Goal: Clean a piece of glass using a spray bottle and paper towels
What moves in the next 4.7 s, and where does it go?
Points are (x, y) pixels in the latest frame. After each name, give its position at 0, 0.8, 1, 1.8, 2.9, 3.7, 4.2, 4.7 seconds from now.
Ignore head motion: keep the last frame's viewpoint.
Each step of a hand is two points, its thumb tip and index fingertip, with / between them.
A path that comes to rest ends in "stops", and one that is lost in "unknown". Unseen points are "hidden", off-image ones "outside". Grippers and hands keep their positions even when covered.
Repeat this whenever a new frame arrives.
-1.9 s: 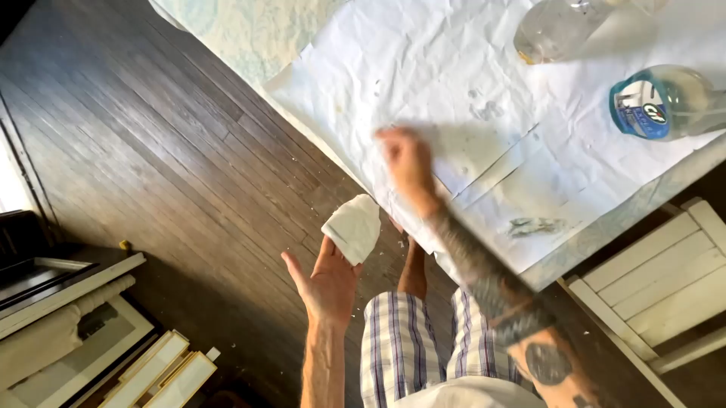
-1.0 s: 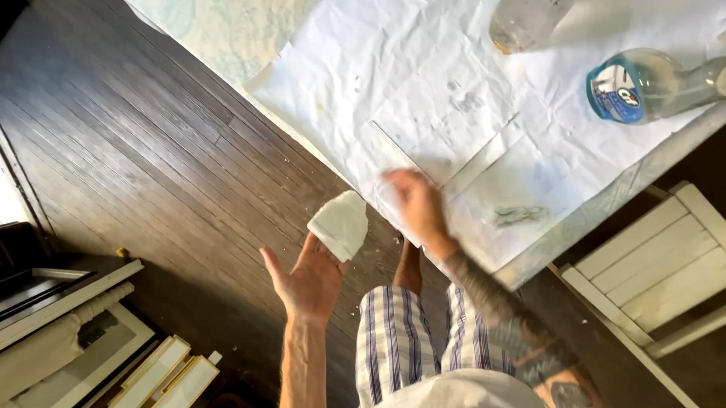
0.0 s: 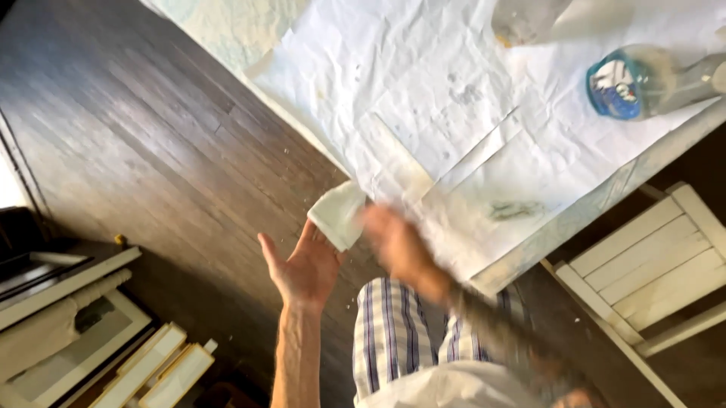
clear glass pane: (368, 190) (350, 201) (353, 201) (390, 196) (346, 203) (355, 203) (352, 209) (359, 213)
folded white paper towel: (338, 213) (328, 220) (324, 218) (364, 194) (348, 207) (348, 224) (343, 224) (342, 229)
small crumpled white paper wad: (361, 212) (478, 185) (497, 185) (526, 162) stops
clear spray bottle: (529, 19) (529, 19) (529, 19) (529, 19) outside (497, 191) (545, 191) (603, 117)
left hand: (262, 241)/(318, 209) (321, 234)/(314, 213) (321, 229)/(315, 216) (367, 214)/(378, 201) (361, 214)/(359, 207) (341, 241)/(343, 225) (335, 241)/(338, 225) (330, 235)/(335, 230)
right hand: (371, 218)/(358, 210) (485, 178)/(486, 166) (503, 177)/(500, 168) (553, 216)/(550, 200) outside (457, 194)/(469, 188) (502, 198)/(521, 195) (565, 105)/(575, 103)

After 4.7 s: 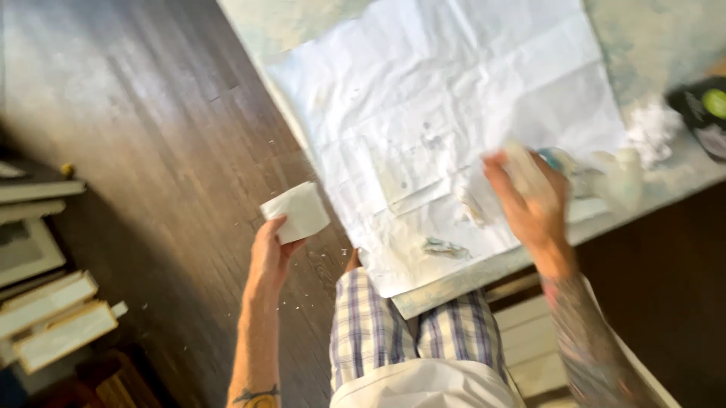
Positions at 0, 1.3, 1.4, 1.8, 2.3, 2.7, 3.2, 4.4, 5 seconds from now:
folded white paper towel: (296, 212) (299, 214) (311, 199) (296, 213) (293, 215) (296, 213) (288, 212) (284, 208) (280, 211)
small crumpled white paper wad: (470, 211) (298, 155) (243, 187) (316, 158) (293, 159) (366, 152) (366, 170) (330, 213) (299, 205)
clear spray bottle: (513, 181) (490, 125) stops
left hand: (284, 213)/(290, 212) (291, 221)/(299, 220) (281, 220)/(295, 224) (283, 217)/(287, 217) (286, 221)/(295, 217) (279, 219)/(292, 211) (267, 215)/(280, 206) (265, 206)/(282, 206) (256, 211)/(277, 210)
right hand: (486, 162)/(494, 163) (301, 168)/(297, 164) (259, 201)/(251, 195) (323, 167)/(316, 160) (299, 167)/(292, 155) (366, 162)/(362, 151) (370, 174)/(368, 166) (336, 219)/(325, 213) (299, 222)/(287, 208)

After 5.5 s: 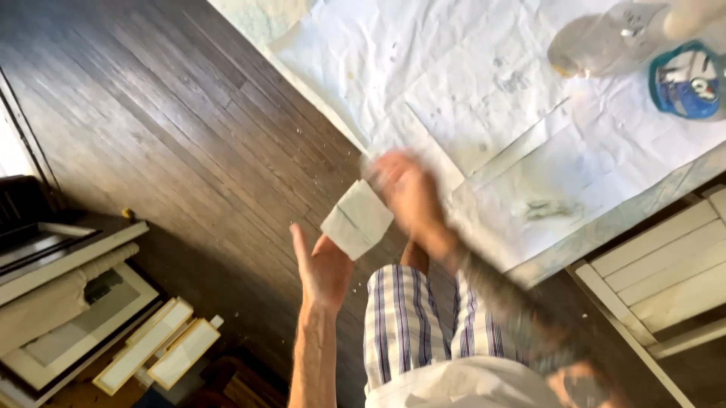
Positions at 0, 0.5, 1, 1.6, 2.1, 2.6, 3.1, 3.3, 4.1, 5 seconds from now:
clear glass pane: (383, 199) (380, 200) (383, 197) (380, 197) (380, 202) (375, 208) (369, 198) stops
small crumpled white paper wad: (371, 168) (375, 138) (405, 138) (463, 189) (354, 241) (547, 153) stops
blue Cif spray bottle: (687, 80) (687, 80) (687, 80) (687, 80) (687, 80) (687, 80) outside (642, 156) (603, 174) (723, 88)
left hand: (293, 225)/(351, 209) (336, 231)/(349, 219) (336, 231)/(348, 214) (333, 229)/(343, 213) (333, 231)/(342, 221) (331, 231)/(333, 210) (331, 226)/(327, 212) (336, 225)/(339, 212) (335, 226)/(337, 215) (333, 225)/(329, 210)
right hand: (379, 177)/(373, 172) (382, 148)/(373, 144) (412, 147)/(399, 142) (479, 201)/(464, 198) (365, 255)/(348, 248) (620, 171)/(652, 140) outside (669, 178)/(602, 154) (580, 232)/(551, 197) outside

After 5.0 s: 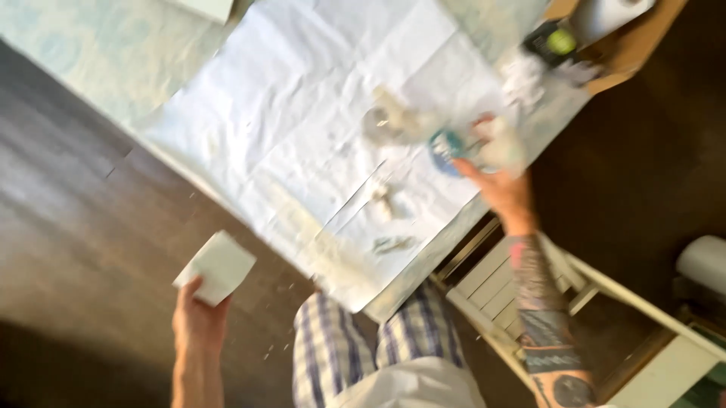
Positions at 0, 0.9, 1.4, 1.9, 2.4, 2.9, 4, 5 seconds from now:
folded white paper towel: (216, 267) (222, 270) (215, 277) (219, 272) (217, 270) (216, 274) (223, 255) hidden
dirty grey-green paper wad: (394, 244) (283, 185) (177, 227) (225, 240) (237, 240) (285, 240) (159, 269) (367, 230)
large crumpled white paper towel: (522, 77) hidden hidden hidden hidden hidden hidden (502, 70)
blue Cif spray bottle: (471, 147) (456, 155) stops
left hand: (197, 281)/(196, 267) (211, 283)/(212, 280) (208, 289)/(213, 281) (197, 282)/(209, 267) (192, 283)/(205, 268) (190, 281)/(207, 266) (195, 278)/(209, 263) unknown
right hand: (459, 163)/(476, 133) (281, 195)/(281, 188) (193, 240)/(186, 234) (231, 255)/(224, 244) (252, 247)/(236, 243) (287, 253)/(275, 244) (187, 271)/(171, 265) (515, 84)/(521, 58)

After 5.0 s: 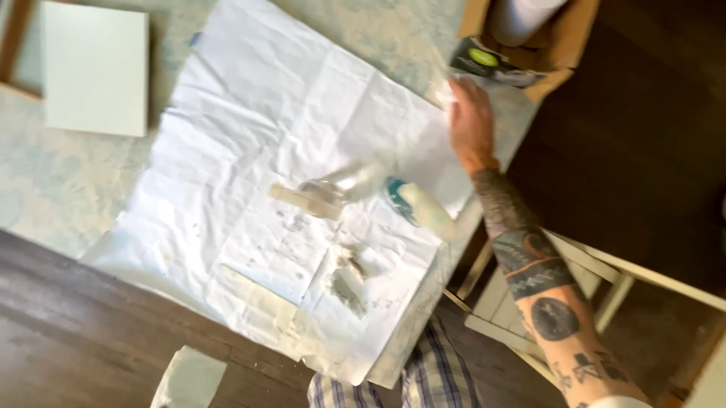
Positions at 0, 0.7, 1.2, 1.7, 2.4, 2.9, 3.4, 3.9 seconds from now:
clear glass pane: hidden (214, 359) (212, 362) (213, 360) (199, 359) stops
folded white paper towel: hidden (194, 385) (194, 386) (196, 382) (180, 385) (180, 401) outside (177, 405)
large crumpled white paper towel: (447, 91) outside (224, 298) (215, 280) (152, 326) (135, 369) (134, 393) (161, 365)
right hand: (457, 108)/(454, 82) (337, 376)/(342, 377) (234, 311)/(226, 296) (213, 308)/(199, 303) (174, 337)/(159, 338) (173, 366)/(152, 359) (169, 377)/(155, 376) (193, 369)/(183, 351)

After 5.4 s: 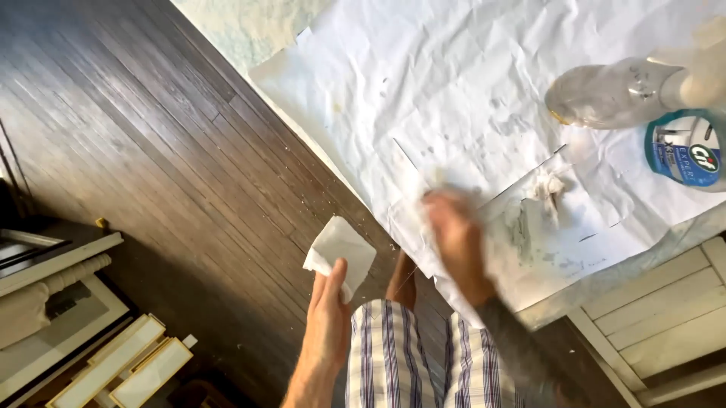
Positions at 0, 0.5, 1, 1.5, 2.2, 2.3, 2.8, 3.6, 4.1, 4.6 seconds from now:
folded white paper towel: (340, 254) (336, 249) (333, 250) (336, 247) (341, 243) (335, 242) (337, 239) (337, 242) stops
large crumpled white paper towel: (429, 190) (428, 199) (407, 240) (376, 274) (415, 217) (363, 274) (373, 254) (435, 199) (408, 132) (448, 189)
left hand: (336, 265)/(340, 243) (334, 261)/(333, 236) (336, 259)/(337, 237) (342, 255)/(342, 237) (350, 259)/(340, 237) (346, 260)/(343, 235) (347, 260)/(344, 235) (348, 260)/(335, 234) (346, 258)/(328, 234) (342, 258)/(326, 230)
right hand: (419, 232)/(412, 215) (426, 231)/(413, 222) (408, 260)/(394, 257) (393, 284)/(384, 271) (420, 239)/(410, 227) (383, 268)/(366, 253) (381, 255)/(367, 243) (437, 206)/(433, 194) (406, 157)/(404, 149) (460, 202)/(454, 187)

